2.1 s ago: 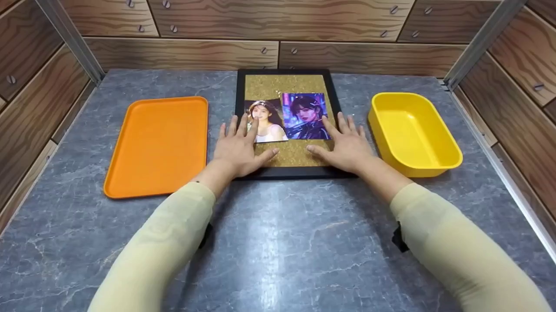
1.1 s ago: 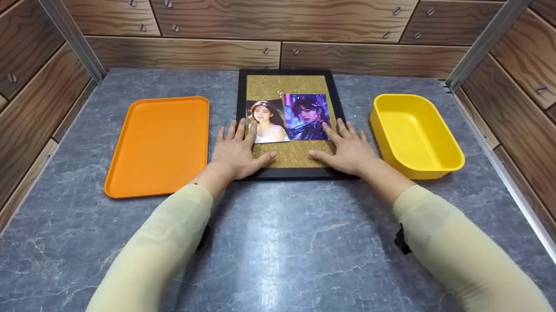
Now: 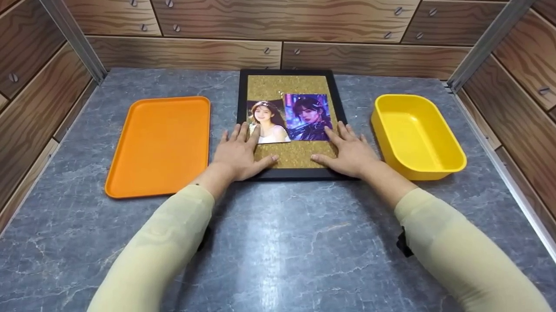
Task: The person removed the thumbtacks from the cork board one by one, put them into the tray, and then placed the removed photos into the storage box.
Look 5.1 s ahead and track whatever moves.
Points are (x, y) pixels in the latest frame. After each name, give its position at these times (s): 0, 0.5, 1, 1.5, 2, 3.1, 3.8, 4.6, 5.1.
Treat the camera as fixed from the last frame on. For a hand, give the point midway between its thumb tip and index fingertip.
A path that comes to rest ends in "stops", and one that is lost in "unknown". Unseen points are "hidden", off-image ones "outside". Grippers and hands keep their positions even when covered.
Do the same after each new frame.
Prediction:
black-framed cork board with photos: (290, 121) (290, 121) (290, 122) (290, 123) (290, 126) (292, 134) (293, 139) (295, 144) (295, 147)

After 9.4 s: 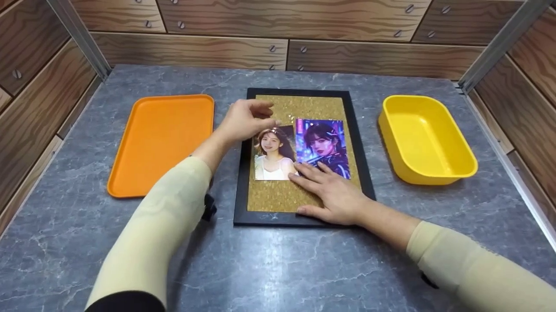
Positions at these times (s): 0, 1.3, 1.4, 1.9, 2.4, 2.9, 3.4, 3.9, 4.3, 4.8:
left hand: (285, 119) (284, 131) (285, 133) (286, 135) stops

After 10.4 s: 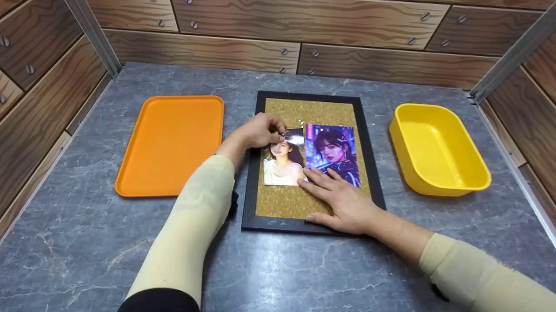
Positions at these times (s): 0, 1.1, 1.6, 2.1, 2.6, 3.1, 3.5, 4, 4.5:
small metal thumbtack: (284, 134) (284, 135) (284, 135) (284, 132) (283, 130) (281, 127) (275, 121) (263, 112) (242, 105)
left hand: (291, 143) (292, 142) (292, 141) (291, 137) (291, 136) (288, 133) (284, 129) (271, 120) (251, 114)

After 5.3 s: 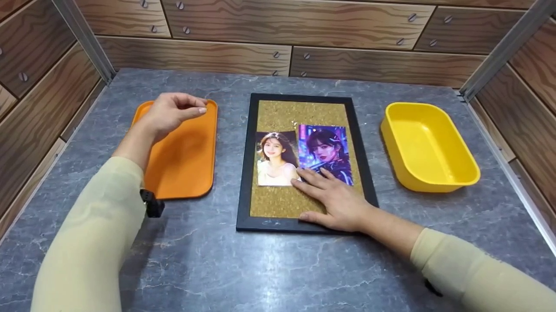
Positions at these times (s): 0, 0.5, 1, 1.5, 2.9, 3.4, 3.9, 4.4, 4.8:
small metal thumbtack: (206, 108) (194, 112) (191, 120) (189, 127) (191, 140) (191, 141) (191, 142) (189, 148) (189, 148)
left hand: (217, 115) (206, 119) (203, 126) (201, 132) (204, 145) (203, 146) (204, 147) (203, 145) (204, 142)

